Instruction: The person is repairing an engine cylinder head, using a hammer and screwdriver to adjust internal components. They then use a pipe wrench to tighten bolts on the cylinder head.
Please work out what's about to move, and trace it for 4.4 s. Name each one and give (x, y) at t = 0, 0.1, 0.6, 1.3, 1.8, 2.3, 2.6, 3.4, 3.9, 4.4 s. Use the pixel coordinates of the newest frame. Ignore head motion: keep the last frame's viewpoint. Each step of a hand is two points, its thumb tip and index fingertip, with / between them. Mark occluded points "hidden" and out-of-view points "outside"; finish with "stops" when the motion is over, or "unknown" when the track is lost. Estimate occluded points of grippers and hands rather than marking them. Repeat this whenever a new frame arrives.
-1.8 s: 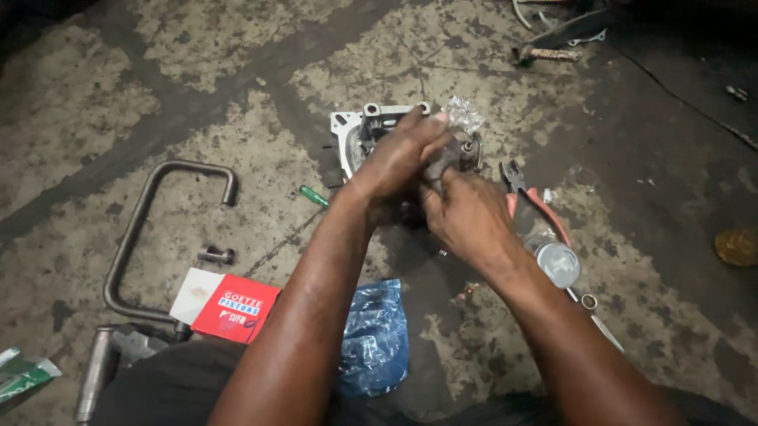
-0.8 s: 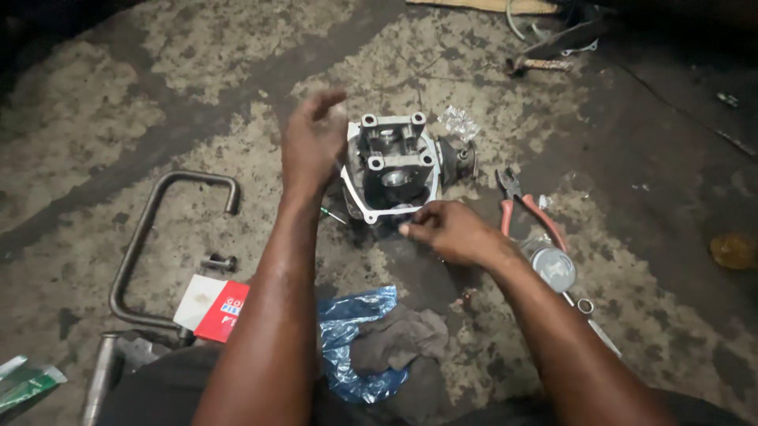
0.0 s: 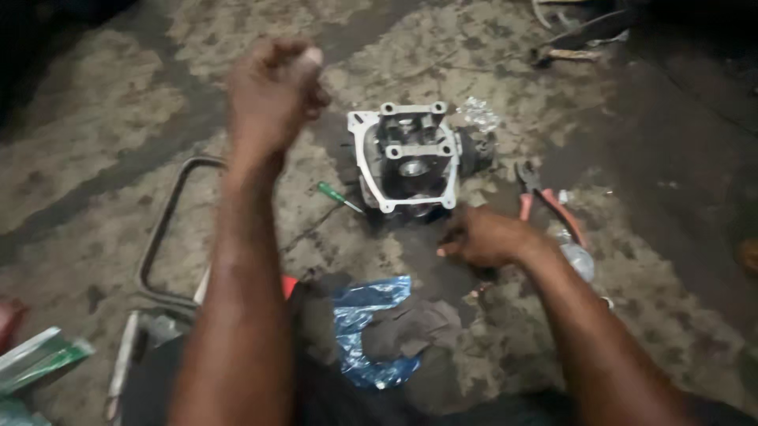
red and white cardboard piston box: (288, 286) (288, 286) (268, 300) (346, 264) (362, 260) (369, 252) (389, 256) (638, 194) (638, 179) (640, 176)
left hand: (321, 64)/(317, 51) (295, 114)/(288, 99) (262, 296)/(253, 270) (328, 210)/(332, 201) (351, 213)/(358, 205) (367, 212)/(373, 205) (370, 222)/(360, 205) (602, 179)/(583, 171) (596, 173)/(575, 176) (618, 193)/(598, 151)
right hand: (441, 254)/(446, 238) (450, 253)/(455, 244) (411, 293)/(412, 262) (354, 288)/(368, 247) (377, 277)/(385, 229) (383, 266)/(391, 244) (434, 211)/(426, 211) (712, 140)/(713, 140) (636, 198)/(624, 178) (651, 195)/(641, 196)

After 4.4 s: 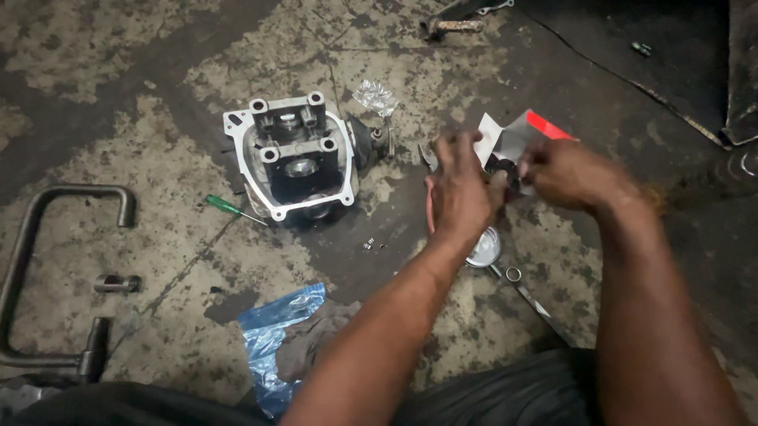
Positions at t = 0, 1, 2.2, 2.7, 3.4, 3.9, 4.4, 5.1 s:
aluminium cylinder head: (295, 159) (295, 159) (295, 159) (295, 159) (295, 159) (295, 159) (309, 160) (271, 143)
coiled valve spring: hidden hidden (539, 149) (478, 189) (395, 244) (427, 178) (407, 177) (394, 150)
left hand: (501, 180)/(477, 139) (498, 203)/(500, 195) (482, 226)/(485, 206) (125, 108)/(139, 138) (135, 267)/(127, 251) (137, 239)/(109, 230) (311, 175)/(256, 73) (390, 184)/(387, 141)
right hand: (532, 176)/(525, 177) (532, 177)/(529, 170) (553, 148)/(545, 126) (419, 227)/(427, 236) (386, 273)/(382, 252) (431, 194)/(423, 169) (418, 199)/(400, 163) (412, 161)/(418, 135)

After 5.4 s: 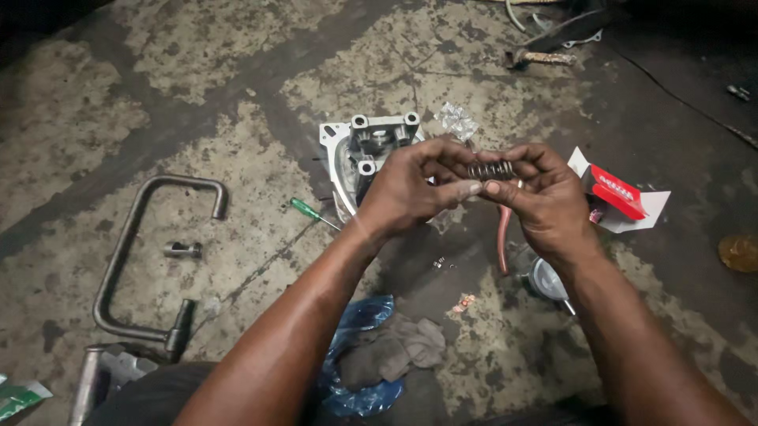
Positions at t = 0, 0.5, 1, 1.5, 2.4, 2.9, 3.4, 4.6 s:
aluminium cylinder head: (367, 154) (367, 154) (383, 167) (378, 164) (385, 166) (388, 167) (398, 166) (398, 166)
coiled valve spring: (490, 170) (481, 171) (499, 166) (478, 171) (428, 182) (413, 186) (423, 181) (423, 181)
left hand: (475, 190)/(470, 167) (467, 183)/(466, 152) (417, 191)/(341, 127) (407, 177)/(370, 126) (393, 206)/(388, 124) (393, 207)/(390, 130) (326, 168)/(331, 86) (556, 263)/(590, 224)
right hand: (494, 185)/(503, 157) (486, 189)/(489, 154) (477, 166)/(490, 163) (464, 208)/(487, 218) (421, 191)/(428, 170) (412, 199)/(423, 179) (558, 170)/(571, 162) (623, 215)/(610, 198)

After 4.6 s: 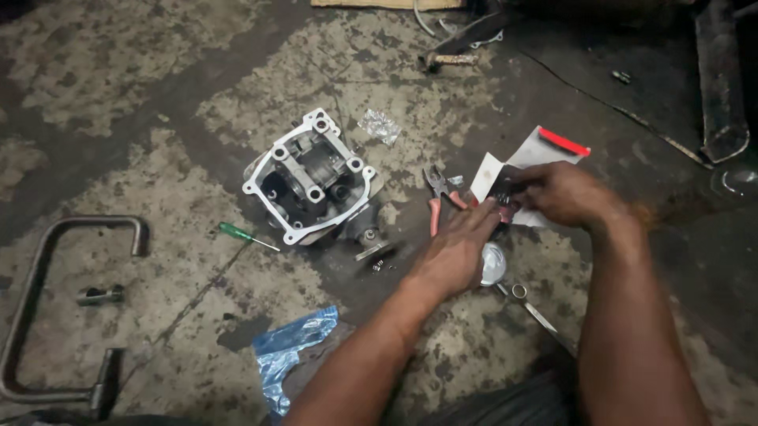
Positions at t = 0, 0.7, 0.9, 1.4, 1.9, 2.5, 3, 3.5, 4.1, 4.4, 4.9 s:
red and white cardboard piston box: (516, 189) (519, 192) (521, 193) (511, 184) (499, 180) (498, 175) (499, 168) (506, 217) stops
aluminium cylinder head: (310, 180) (310, 180) (310, 180) (310, 180) (310, 180) (310, 180) (310, 180) (310, 180) (305, 189) (259, 224) (259, 224)
small round valve spring retainer: hidden hidden hidden hidden hidden hidden hidden (377, 201) (349, 198) (335, 206) (335, 206)
left hand: (476, 251)/(499, 211) (473, 248)/(493, 206) (468, 247)/(494, 214) (467, 252)/(496, 215) (467, 250)/(490, 212) (472, 250)/(484, 236) (468, 247)/(483, 229) (361, 228)/(373, 200) (289, 188)/(291, 147) (170, 178)/(155, 140) (93, 340)/(78, 296)
right hand: (528, 199)/(517, 186) (556, 206)/(522, 184) (559, 205)/(526, 182) (523, 195)/(524, 188) (501, 179)/(515, 173) (490, 193)/(513, 176) (500, 192)/(511, 183) (384, 212)/(387, 189) (341, 209)/(350, 185) (341, 213)/(354, 179) (367, 213)/(381, 192)

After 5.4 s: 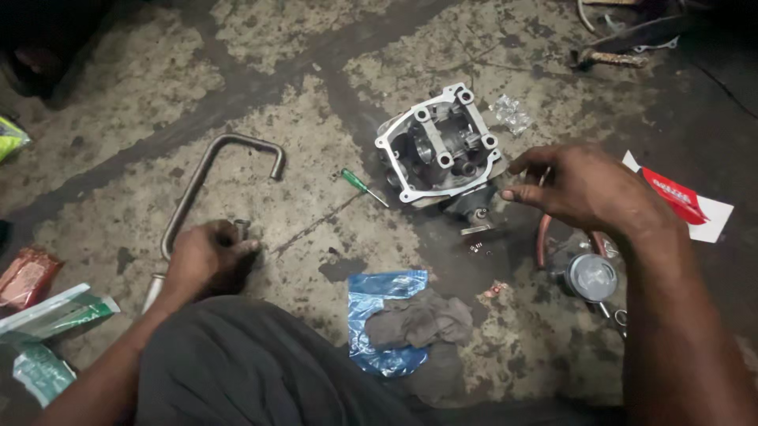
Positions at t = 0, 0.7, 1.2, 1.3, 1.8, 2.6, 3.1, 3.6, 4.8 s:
C-shaped steel valve spring compressor: (188, 192) (208, 191) (214, 187) (209, 185) (198, 114) (594, 175) (568, 207) (593, 202) (727, 290)
small slotted steel compressor adapter: (238, 230) (245, 223) (247, 221) (229, 213) hidden hidden (469, 60) (549, 100) (638, 192)
left hand: (253, 245)/(233, 238) (246, 241)/(236, 230) (245, 240)/(240, 228) (241, 228)/(224, 213) (174, 101)/(151, 95) outside (497, 64)/(477, 22) (562, 102)/(542, 75) (665, 152)/(667, 140)
right hand: (503, 195)/(517, 170) (519, 196)/(533, 162) (527, 192)/(544, 160) (533, 194)/(548, 162) (478, 216)/(483, 186) (549, 177)/(610, 11) outside/(659, 70) outside/(703, 85) (721, 183)/(676, 175)

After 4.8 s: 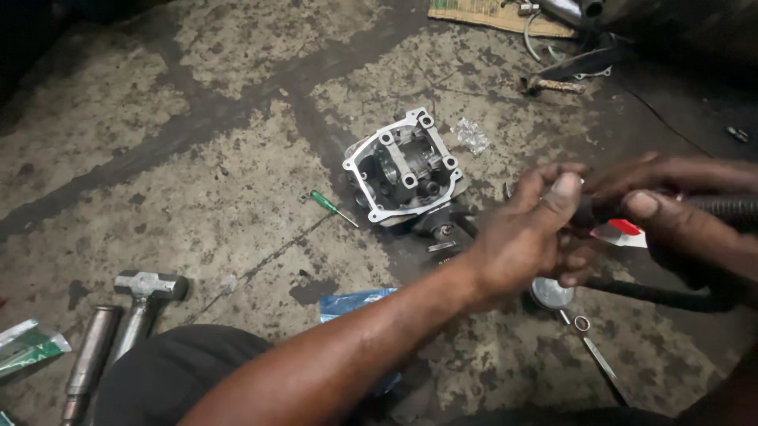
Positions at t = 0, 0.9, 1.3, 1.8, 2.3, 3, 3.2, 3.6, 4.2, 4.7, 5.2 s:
aluminium cylinder head: (403, 168) (408, 162) (411, 160) (433, 159) (434, 156) (420, 160) (418, 160) (418, 163) (420, 151) stops
C-shaped steel valve spring compressor: (646, 295) (631, 318) (601, 318) (586, 275) (559, 246) (526, 232) (525, 237) (506, 232) (503, 236) (508, 240) (505, 242)
small slotted steel compressor adapter: (568, 213) (555, 230) (531, 238) (511, 195) (479, 167) (458, 153) (457, 154) (444, 152) (448, 148) stops
left hand: (585, 179)/(589, 168) (430, 191)/(372, 128) (433, 179)/(378, 126) (464, 167)/(391, 131) (464, 168)/(391, 132) (448, 161)/(381, 128) stops
right hand: (630, 204)/(598, 198) (589, 182)/(587, 214) (546, 197)/(558, 228) (542, 153)/(556, 179) (509, 120)/(517, 152) (472, 110)/(483, 118) (483, 116)/(486, 134) (489, 100)/(498, 59) (513, 83)/(528, 56) (518, 87)/(535, 62) (526, 86)/(552, 50)

